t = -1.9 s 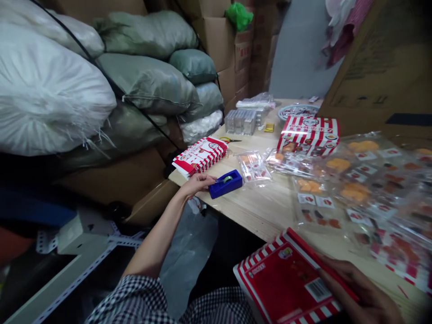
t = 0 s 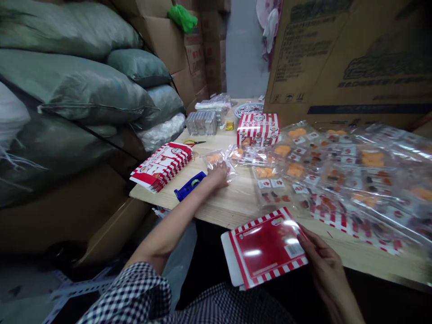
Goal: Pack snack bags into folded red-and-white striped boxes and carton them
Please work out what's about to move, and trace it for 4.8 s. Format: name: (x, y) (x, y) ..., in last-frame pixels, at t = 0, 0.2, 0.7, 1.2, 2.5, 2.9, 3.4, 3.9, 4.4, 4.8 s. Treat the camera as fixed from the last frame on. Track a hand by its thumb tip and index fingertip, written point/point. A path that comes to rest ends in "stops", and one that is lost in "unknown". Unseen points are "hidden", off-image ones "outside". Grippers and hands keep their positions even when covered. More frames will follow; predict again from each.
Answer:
red-and-white striped box: (265, 248) (254, 230) (244, 217) (277, 225) (269, 234) (267, 234) (259, 234) (268, 202) (264, 202) (263, 204)
clear snack bag: (220, 163) (217, 158) (209, 150) (212, 210) (215, 224) (226, 229) (231, 212) (268, 196) (265, 191) (264, 192)
left hand: (227, 182)/(225, 162) (224, 173)/(225, 160) (194, 152)/(200, 146) (195, 218)/(192, 214) (202, 211)/(202, 209) (219, 222)/(215, 211) (232, 228)/(239, 218) (256, 208)/(260, 195) (251, 187)/(258, 185) (246, 183)/(255, 180)
right hand: (301, 235)/(298, 224) (286, 218)/(283, 210) (273, 201)/(270, 195) (298, 233)/(306, 213) (257, 257)/(248, 216) (254, 256)/(248, 216) (243, 252)/(248, 211) (275, 221)/(310, 193) (288, 194)/(287, 194) (284, 196)/(286, 190)

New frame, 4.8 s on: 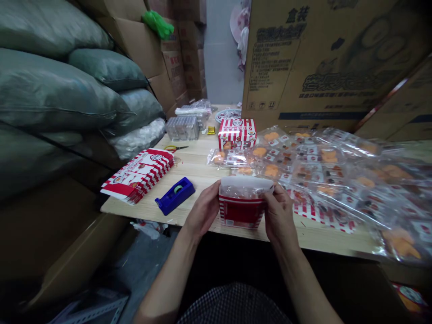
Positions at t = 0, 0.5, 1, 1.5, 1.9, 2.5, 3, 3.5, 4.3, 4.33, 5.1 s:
red-and-white striped box: (243, 203) (244, 199) (238, 266) (238, 284) (237, 284) (236, 282) (235, 283) (233, 285) stops
clear snack bag: (243, 192) (245, 190) (237, 230) hidden hidden hidden hidden hidden hidden hidden hidden
left hand: (227, 185)/(235, 181) (230, 185)/(236, 179) (222, 227)/(224, 229) (220, 239)/(230, 239) (224, 246)/(228, 239) (226, 240)/(231, 241) (228, 239)/(233, 237) (224, 241)/(230, 238) (219, 253)/(229, 239) (219, 255)/(229, 238) (217, 249)/(225, 243)
right hand: (261, 193)/(262, 188) (269, 186)/(263, 183) (254, 228)/(249, 221) (254, 242)/(249, 240) (250, 250)/(243, 240) (247, 241)/(240, 240) (244, 240)/(238, 238) (239, 238)/(235, 237) (247, 250)/(236, 236) (248, 250)/(237, 237) (243, 250)/(235, 245)

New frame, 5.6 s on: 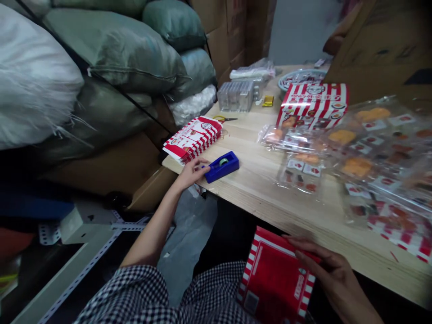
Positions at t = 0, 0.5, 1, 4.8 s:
left hand: (212, 169)/(210, 163) (216, 173)/(212, 171) (206, 173)/(207, 174) (299, 235)/(324, 225)

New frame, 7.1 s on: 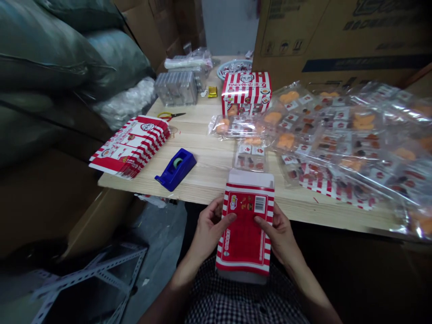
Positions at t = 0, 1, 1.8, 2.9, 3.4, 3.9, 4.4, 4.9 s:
red-and-white striped box: (246, 227) (243, 239) (245, 246) (242, 251) (245, 260) stops
left hand: (235, 214)/(233, 199) (221, 204)/(223, 195) (224, 204)/(227, 202) (227, 205)/(228, 199) (229, 208)/(237, 200) (228, 213)/(238, 209) (234, 206)/(240, 203) (236, 208)/(237, 209)
right hand: (256, 216)/(257, 199) (261, 210)/(257, 195) (261, 202)/(257, 197) (258, 209)/(260, 191) (260, 211)/(251, 196) (259, 213)/(251, 206) (256, 208)/(248, 200) (254, 210)/(247, 206)

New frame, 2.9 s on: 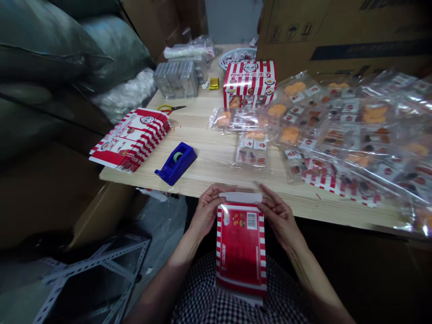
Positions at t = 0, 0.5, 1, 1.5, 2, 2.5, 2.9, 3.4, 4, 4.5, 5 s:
red-and-white striped box: (241, 247) (243, 252) (244, 253) (244, 249) (243, 251) (244, 255) (244, 260) (251, 242) (230, 253) (230, 257) (233, 239)
left hand: (227, 200)/(228, 193) (229, 203)/(237, 195) (228, 207)/(238, 204) (234, 201)/(240, 198) (236, 203)/(237, 204) (237, 208)/(235, 211) (232, 228)/(241, 210) (233, 234)/(247, 229) (242, 230)/(238, 240) (246, 239)/(242, 246) (220, 232)/(227, 223)
right hand: (258, 204)/(261, 186) (260, 207)/(252, 192) (260, 208)/(251, 202) (256, 203)/(248, 195) (254, 205)/(247, 201) (257, 210)/(250, 210) (265, 221)/(254, 209) (267, 217)/(257, 207) (246, 244)/(246, 222) (245, 251)/(239, 234) (245, 231)/(239, 215)

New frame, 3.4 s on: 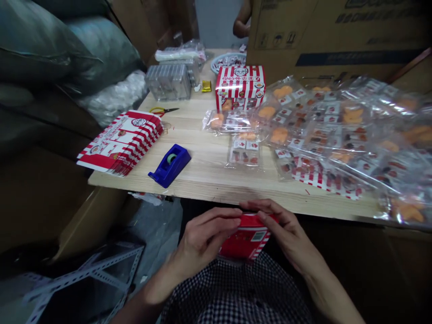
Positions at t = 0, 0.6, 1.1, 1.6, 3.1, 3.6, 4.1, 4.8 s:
red-and-white striped box: (246, 237) (226, 249) (226, 253) (228, 236) (232, 228) (233, 219) (236, 219) (245, 205)
left hand: (228, 230)/(241, 224) (237, 226)/(234, 236) (241, 235)/(238, 243) (216, 230)/(222, 221) (145, 185)/(145, 188) (227, 214)/(201, 184) (226, 207)/(206, 195) (239, 200)/(232, 173)
right hand: (260, 213)/(250, 203) (241, 240)/(241, 219) (240, 246)/(234, 231) (240, 228)/(234, 212) (255, 211)/(252, 201) (245, 231)/(239, 223) (245, 224)/(241, 216) (280, 189)/(278, 184)

